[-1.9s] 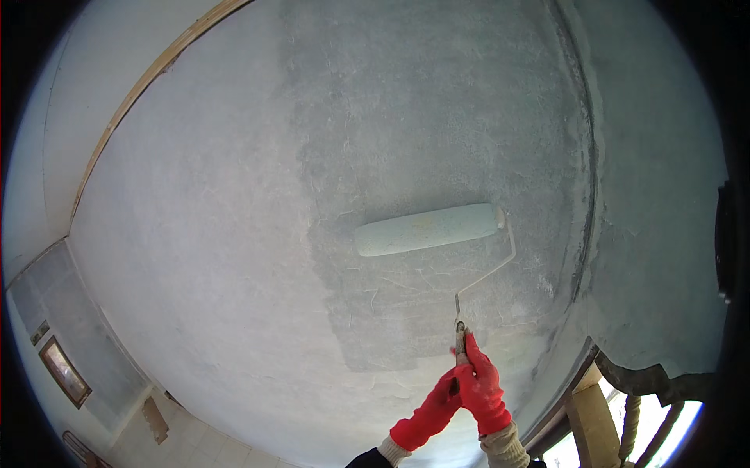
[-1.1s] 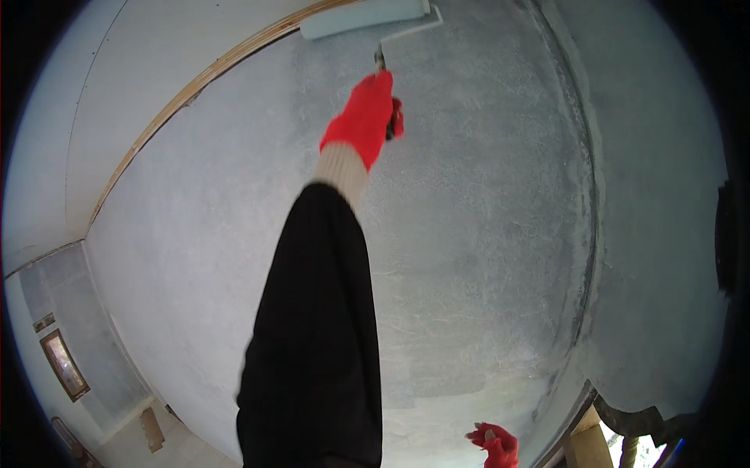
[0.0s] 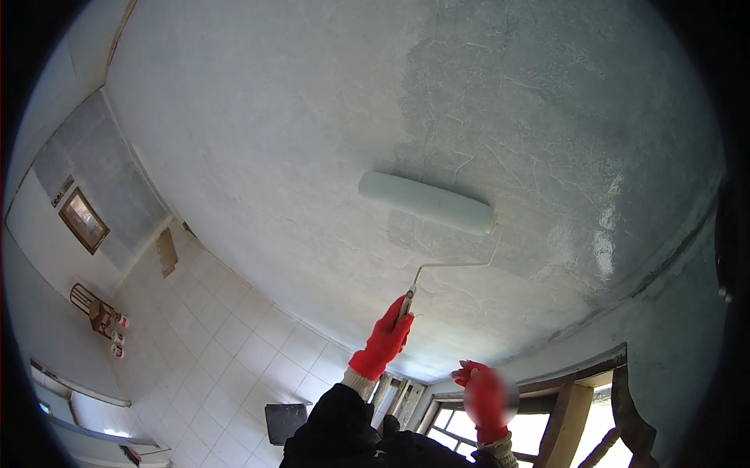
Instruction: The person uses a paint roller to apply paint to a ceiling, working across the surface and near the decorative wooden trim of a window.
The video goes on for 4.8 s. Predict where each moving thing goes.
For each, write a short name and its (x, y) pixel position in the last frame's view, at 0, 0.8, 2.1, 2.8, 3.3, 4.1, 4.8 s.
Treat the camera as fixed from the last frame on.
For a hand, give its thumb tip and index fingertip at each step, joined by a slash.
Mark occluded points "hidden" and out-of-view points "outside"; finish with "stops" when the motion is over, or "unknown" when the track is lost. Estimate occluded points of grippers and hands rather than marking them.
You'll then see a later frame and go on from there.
pale blue paint roller: (425, 202) (388, 230) (374, 234) (332, 167) (349, 242) (347, 178) (338, 36)
left hand: (413, 315)/(411, 297) (388, 322)/(390, 331) (356, 310)/(355, 327) (324, 257)/(328, 277) (333, 312)/(333, 329) (328, 269)/(329, 290) (318, 152)/(326, 187)
right hand: (475, 368)/(464, 361) (468, 371)/(458, 369) (451, 370)/(441, 367) (447, 374)/(439, 369) (443, 382)/(434, 377) (429, 372)/(422, 367) (438, 350)/(429, 345)

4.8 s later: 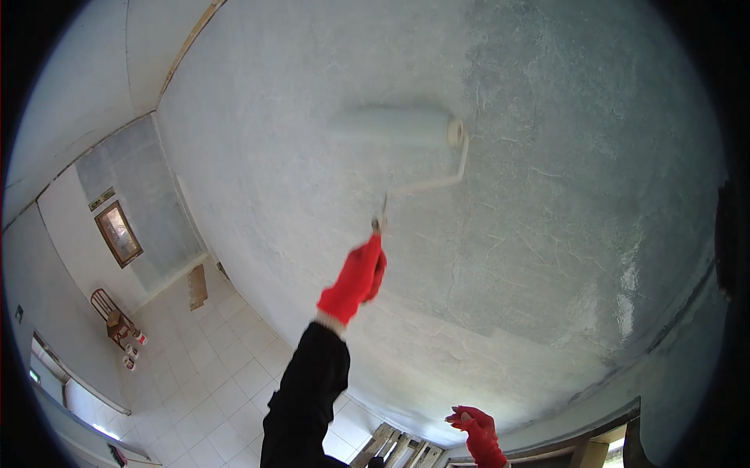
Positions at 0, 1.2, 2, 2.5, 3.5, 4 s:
pale blue paint roller: (396, 126) (424, 92) outside outside outside outside
left hand: (374, 233)/(379, 265) (388, 207)/(387, 241) (395, 65)/(410, 112) (393, 74)/(397, 122) (385, 49)/(387, 97) outside/(410, 35)
right hand: (464, 412)/(456, 407) (449, 402)/(438, 396) (462, 396)/(452, 391) (461, 395)/(450, 391) (475, 392)/(464, 388) (477, 396)/(467, 391)

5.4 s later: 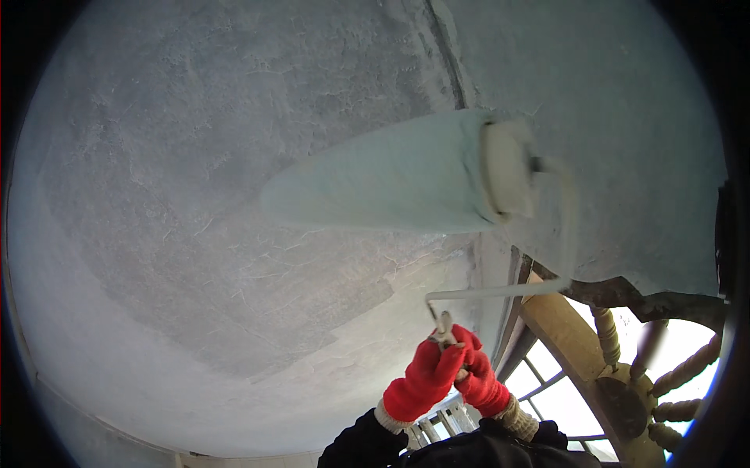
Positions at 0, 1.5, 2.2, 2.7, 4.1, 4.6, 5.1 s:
pale blue paint roller: (404, 175) (441, 305) (441, 311) (440, 320) (427, 247) (438, 349) (439, 270)
left hand: (459, 348)/(462, 350) (464, 360)/(479, 365) (462, 368)/(474, 363) (454, 398)/(453, 386) (415, 413)/(425, 411) (408, 424)/(419, 423) (410, 419)/(421, 417)
right hand: (455, 375)/(440, 343) (475, 399)/(479, 381) (471, 401)/(476, 387) (467, 402)/(474, 387) (449, 362)/(458, 337) (457, 413)/(463, 396) (454, 369)/(462, 347)

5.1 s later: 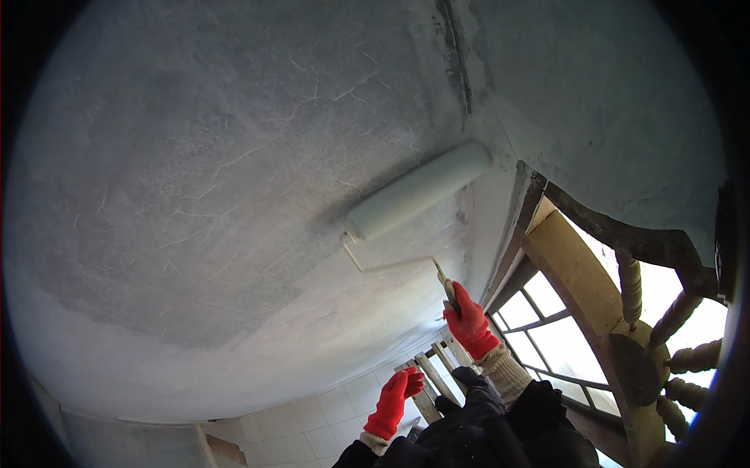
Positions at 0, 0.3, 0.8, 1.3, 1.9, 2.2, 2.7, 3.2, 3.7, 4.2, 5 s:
pale blue paint roller: (417, 191) (432, 261) (406, 144) hidden hidden hidden (440, 276) (427, 253) (368, 83) hidden (325, 107)
left hand: (401, 372)/(414, 368) (403, 375)/(414, 371) (391, 353)/(405, 345) (384, 335)/(403, 322) (330, 348)/(346, 329) (341, 360)/(357, 341) unknown
right hand: (445, 311)/(452, 284) (463, 344)/(467, 322) (449, 285)/(453, 253) (362, 60)/(362, 5) unknown

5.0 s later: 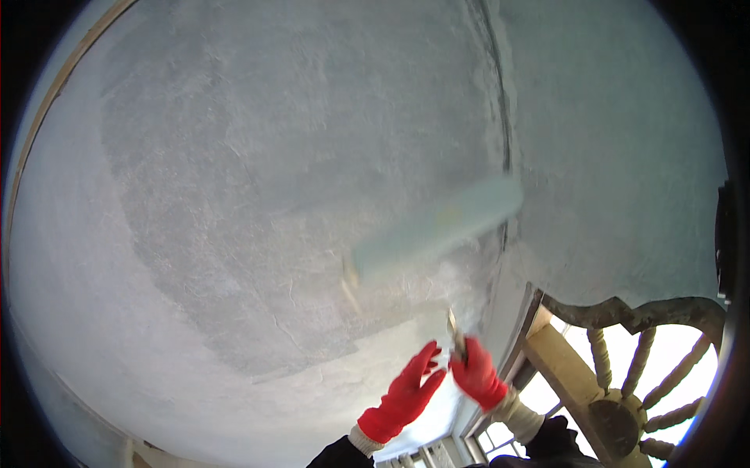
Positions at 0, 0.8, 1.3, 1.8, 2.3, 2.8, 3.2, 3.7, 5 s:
pale blue paint roller: (435, 227) (411, 352) (395, 218) outside outside (404, 285) (377, 371) (384, 363) (299, 13)
left hand: (440, 374)/(435, 345) (426, 417)/(426, 412) (412, 340)/(407, 319) (372, 247)/(348, 200) (386, 214)/(361, 162) (396, 397)/(393, 373) (398, 433)/(391, 424) (392, 429)/(386, 418) (342, 360)/(327, 333)
right hand: (452, 351)/(458, 339) (420, 427)/(425, 422) (408, 339)/(413, 330) (342, 17)/(355, 33) outside (413, 396)/(417, 387) (393, 444)/(399, 439) (385, 441)/(392, 436) (305, 160)/(314, 152)

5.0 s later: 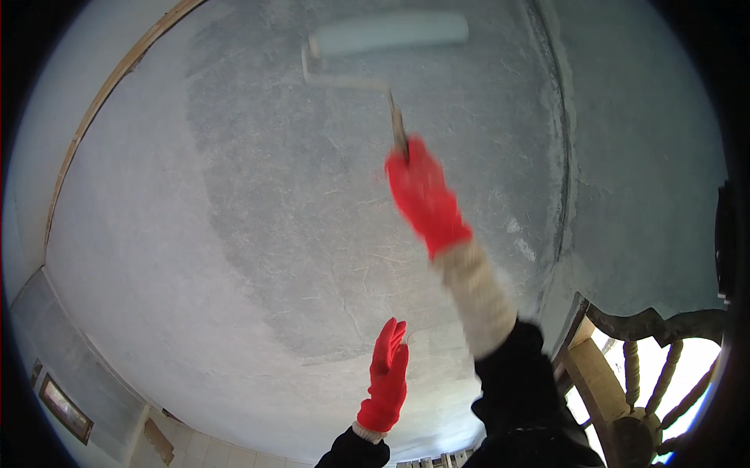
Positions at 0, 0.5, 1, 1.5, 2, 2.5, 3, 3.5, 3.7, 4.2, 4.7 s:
pale blue paint roller: (388, 33) (404, 96) (415, 153) (404, 351) (346, 187) (359, 192) (372, 198) (380, 362) (367, 345) (263, 38) (257, 51)
left hand: (401, 345)/(390, 320) (364, 367)/(356, 345) (362, 387)/(355, 367) (381, 413)/(377, 401) (343, 392)/(332, 376) (314, 401)/(303, 386) (314, 415)/(306, 401) (332, 446)/(324, 436) (329, 441)/(325, 431) (315, 424)/(306, 411) (303, 438)/(294, 426)
right hand: (392, 161)/(398, 156) outside/(361, 6) (431, 303)/(432, 280) (409, 430)/(414, 416) (345, 316)/(359, 283) (280, 3)/(282, 14) (362, 334)/(367, 308) (381, 435)/(384, 420) (364, 422)/(368, 404) (249, 140)/(250, 140) (259, 86)/(259, 100)

